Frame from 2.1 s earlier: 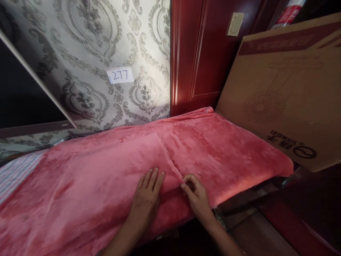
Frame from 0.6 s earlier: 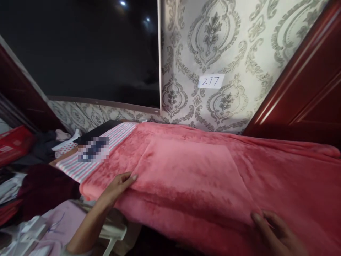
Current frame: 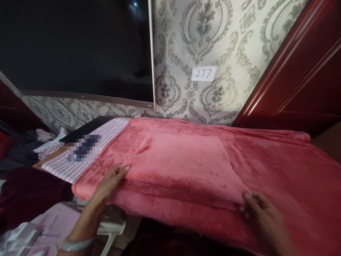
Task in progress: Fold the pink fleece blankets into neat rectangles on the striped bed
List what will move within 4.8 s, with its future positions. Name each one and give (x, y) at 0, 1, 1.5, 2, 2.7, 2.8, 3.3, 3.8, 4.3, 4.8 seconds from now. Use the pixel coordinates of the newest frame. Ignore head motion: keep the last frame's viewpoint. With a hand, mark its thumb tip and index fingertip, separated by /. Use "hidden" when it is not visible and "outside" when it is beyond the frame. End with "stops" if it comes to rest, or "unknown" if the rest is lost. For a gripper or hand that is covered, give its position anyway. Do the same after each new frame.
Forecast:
folded pink fleece blanket: (182, 164) (178, 160) (174, 158) (192, 138) (185, 160) stops
left hand: (136, 170)/(135, 172) (136, 155)/(133, 154) unknown
right hand: (243, 191)/(245, 200) (235, 182)/(233, 176) (239, 177)/(231, 161) (288, 141)/(271, 129) (242, 181)/(237, 169) (243, 168)/(238, 161) (220, 145)/(223, 140) (221, 146)/(225, 137) (198, 139)/(200, 135) (198, 139)/(200, 135)

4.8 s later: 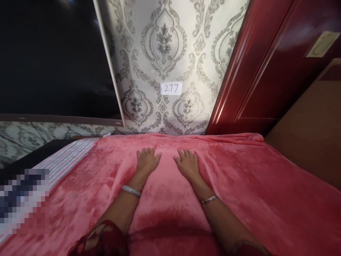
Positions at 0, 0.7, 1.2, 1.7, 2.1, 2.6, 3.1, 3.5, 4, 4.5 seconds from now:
folded pink fleece blanket: (167, 183) (165, 183) (163, 188) (161, 192) (163, 195) stops
left hand: (160, 154)/(155, 149) (134, 158)/(131, 151) (127, 170)/(120, 159) (123, 177)/(121, 165) (158, 215)/(162, 184) (160, 234)/(180, 203) (166, 238)/(180, 209) (156, 208)/(154, 184) (155, 210)/(155, 186) (149, 204)/(151, 180)
right hand: (176, 157)/(178, 151) (196, 161)/(197, 153) (206, 177)/(205, 166) (211, 186)/(205, 173) (219, 199)/(216, 182) (224, 203)/(226, 183) (193, 219)/(189, 196) (159, 208)/(154, 185) (194, 185)/(195, 169) (165, 190)/(160, 172)

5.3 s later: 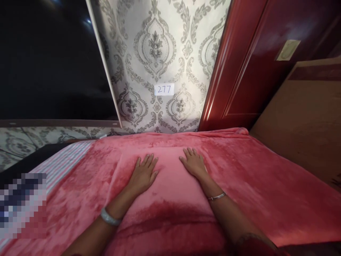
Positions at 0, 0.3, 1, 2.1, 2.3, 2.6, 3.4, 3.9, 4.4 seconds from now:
folded pink fleece blanket: (163, 182) (163, 182) (163, 182) (163, 182) (163, 182) (163, 182) (163, 182) (161, 188) (159, 189)
right hand: (182, 156)/(185, 149) (182, 155)/(185, 147) (186, 152)/(188, 147) (148, 195)/(144, 178) (148, 195)/(144, 178) (157, 189)/(155, 172) (175, 213)/(169, 193) (220, 199)/(215, 186) (215, 219)/(212, 197)

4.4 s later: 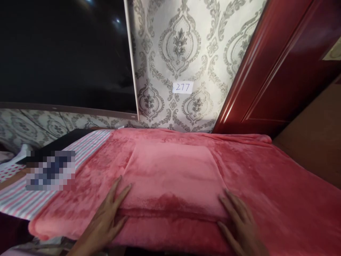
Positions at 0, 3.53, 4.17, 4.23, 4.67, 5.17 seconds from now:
right hand: (223, 219)/(222, 197) (221, 200)/(222, 190) (203, 180)/(202, 163) (187, 177)/(186, 159) (169, 153)/(171, 145) (198, 151)/(198, 153)

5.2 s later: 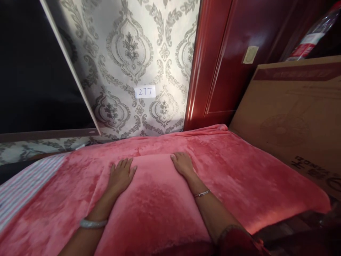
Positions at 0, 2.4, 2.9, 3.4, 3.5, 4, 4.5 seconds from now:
folded pink fleece blanket: (152, 198) (149, 201) (140, 149) (152, 195) (153, 193) (152, 185) (152, 185)
left hand: (133, 167)/(132, 160) (112, 169)/(111, 168) (75, 132)/(73, 121) outside/(94, 241) (78, 247)/(94, 234) (138, 211)/(136, 188) (135, 208)/(134, 186)

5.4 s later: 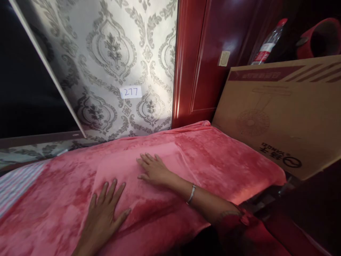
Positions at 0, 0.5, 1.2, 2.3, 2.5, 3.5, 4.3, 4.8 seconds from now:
left hand: (126, 206)/(123, 186) (128, 205)/(124, 186) (127, 204)/(123, 184) (124, 203)/(124, 183) (124, 202)/(124, 184) (126, 204)/(124, 185) (130, 209)/(129, 189) (136, 165)/(132, 154)
right hand: (138, 175)/(138, 159) (177, 157)/(180, 148) (186, 181)/(185, 169) (197, 193)/(199, 194) (205, 187)/(206, 192) (203, 189)/(207, 196) (181, 189)/(178, 175) (148, 158)/(148, 149)

